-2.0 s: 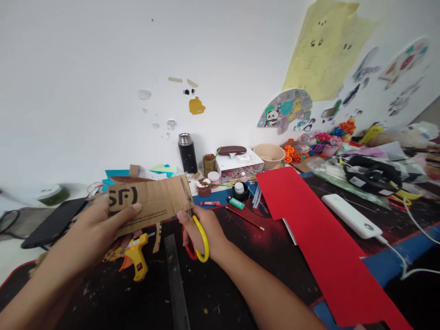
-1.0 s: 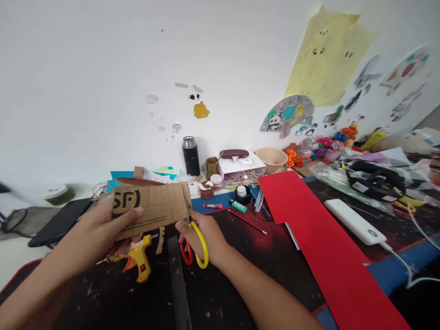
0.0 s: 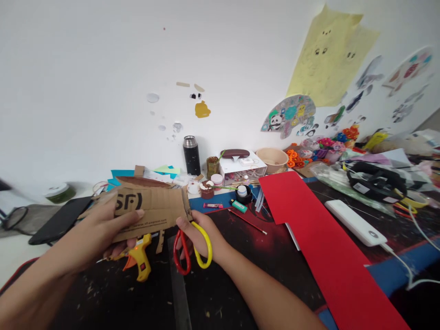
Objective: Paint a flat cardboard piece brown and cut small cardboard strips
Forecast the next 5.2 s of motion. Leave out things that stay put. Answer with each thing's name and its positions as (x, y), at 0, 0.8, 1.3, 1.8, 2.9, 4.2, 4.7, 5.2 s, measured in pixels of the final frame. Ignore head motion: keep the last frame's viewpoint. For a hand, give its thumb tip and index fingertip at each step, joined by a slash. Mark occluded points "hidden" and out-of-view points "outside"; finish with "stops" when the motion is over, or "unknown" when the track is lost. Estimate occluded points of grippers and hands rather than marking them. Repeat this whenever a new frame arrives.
cardboard piece with SF logo: (148, 210) (148, 210) (147, 210) (148, 210) (168, 207) (191, 182) (179, 191) (168, 205)
red and yellow scissors: (190, 236) (196, 234) (188, 237) (170, 245) (178, 230) (217, 214) (208, 217) (192, 227)
left hand: (154, 215)/(135, 229) (152, 210)/(136, 216) (150, 214)/(135, 223) (147, 216)/(139, 218) (159, 205)/(154, 215) unknown
right hand: (172, 216)/(177, 223) (175, 214)/(184, 225) (174, 216)/(185, 228) (173, 218)/(183, 229) (186, 206)/(194, 215) (208, 190)/(210, 202) (199, 196)/(203, 208) (188, 205)/(194, 213)

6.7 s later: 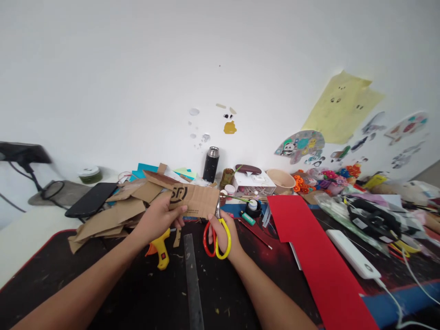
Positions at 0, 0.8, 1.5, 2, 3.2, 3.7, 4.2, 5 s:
cardboard piece with SF logo: (194, 201) (179, 184) (180, 185) (180, 187) (168, 178) (169, 181) (191, 200) (192, 197)
red and yellow scissors: (217, 229) (219, 252) (234, 240) stops
metal ruler: (192, 281) (192, 281) (192, 279) (209, 264) stops
narrow cardboard strip: (177, 237) (177, 237) (177, 237) (177, 237) (179, 200) hidden hidden hidden
left hand: (192, 206)/(180, 208) (179, 194)/(170, 195) (181, 195)/(172, 198) (181, 195)/(171, 199) (170, 187)/(161, 190) (171, 189)/(163, 192) (194, 206)/(180, 211) (196, 207)/(181, 209)
right hand: (206, 211)/(208, 220) (206, 259)/(216, 244) (175, 304)/(183, 275) (195, 256)/(196, 246) (184, 209)/(182, 209) (189, 202)/(187, 209) (201, 200)/(202, 207) (197, 202)/(198, 212)

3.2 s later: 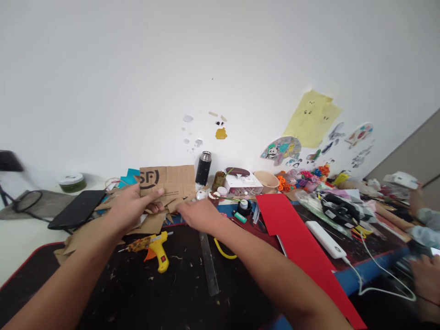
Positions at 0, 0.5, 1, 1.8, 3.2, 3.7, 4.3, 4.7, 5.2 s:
cardboard piece with SF logo: (168, 182) (168, 186) (189, 203) (190, 199) (194, 215) (193, 203) (191, 207) (168, 186) (189, 200)
left hand: (171, 191)/(160, 194) (170, 192)/(161, 197) (193, 208)/(178, 214) (195, 208)/(180, 212) unknown
right hand: (181, 212)/(178, 212) (187, 205)/(184, 212) (198, 202)/(199, 209) (196, 204)/(196, 213) (202, 199)/(198, 209) (196, 203)/(194, 215) (196, 203)/(194, 214) (204, 199)/(191, 208) (208, 196)/(198, 206)

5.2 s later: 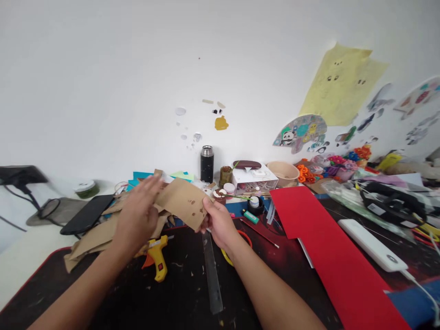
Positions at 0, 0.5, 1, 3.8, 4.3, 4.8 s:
cardboard piece with SF logo: (183, 203) (171, 218) (173, 217) (178, 224) outside outside
left hand: (158, 201)/(168, 184) (167, 203)/(168, 210) (169, 201)/(166, 210) (162, 206)/(161, 214) (172, 320)/(177, 317) outside
right hand: (202, 197)/(197, 208) (196, 203)/(194, 217) (201, 198)/(199, 215) (198, 256)/(200, 252) (187, 266)/(184, 260) (157, 273)/(172, 261)

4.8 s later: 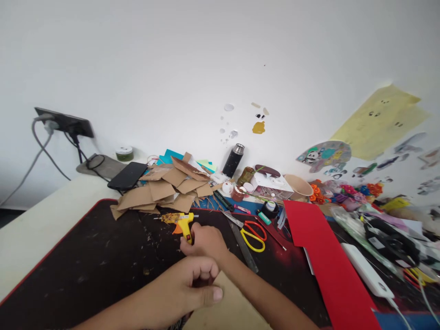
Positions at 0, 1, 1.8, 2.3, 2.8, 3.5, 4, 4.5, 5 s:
cardboard piece with SF logo: (227, 310) (130, 298) (111, 290) (150, 260) (178, 238) (205, 236) (204, 236) (209, 236) (209, 237)
yellow glue gun: (181, 223) (177, 227) (171, 226) (140, 232) (152, 236) stops
left hand: (230, 298)/(206, 290) (127, 261)/(134, 246) (107, 255)/(116, 242) unknown
right hand: (181, 240)/(191, 235) (180, 244)/(186, 248) (174, 245)/(181, 247) (132, 256)/(149, 251) (190, 228)/(191, 232) (215, 224)/(212, 230) (223, 220)/(219, 226) (228, 214)/(224, 224) (231, 212)/(226, 221)

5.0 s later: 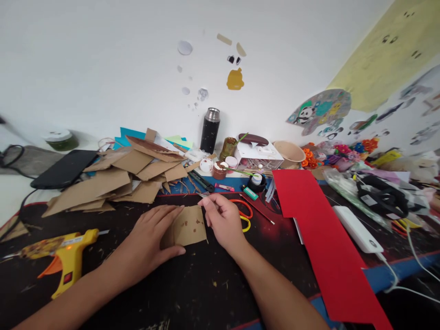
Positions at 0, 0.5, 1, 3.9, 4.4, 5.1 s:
thin green paintbrush: hidden hidden hidden (245, 154) (246, 156) (235, 165)
left hand: (182, 245)/(183, 209) (153, 213)/(151, 204) (173, 251)/(176, 210) unknown
right hand: (201, 197)/(199, 208) (205, 193)/(201, 204) (198, 200)/(197, 210) (236, 149)/(232, 161) (240, 149)/(234, 160) (225, 161)/(224, 169)

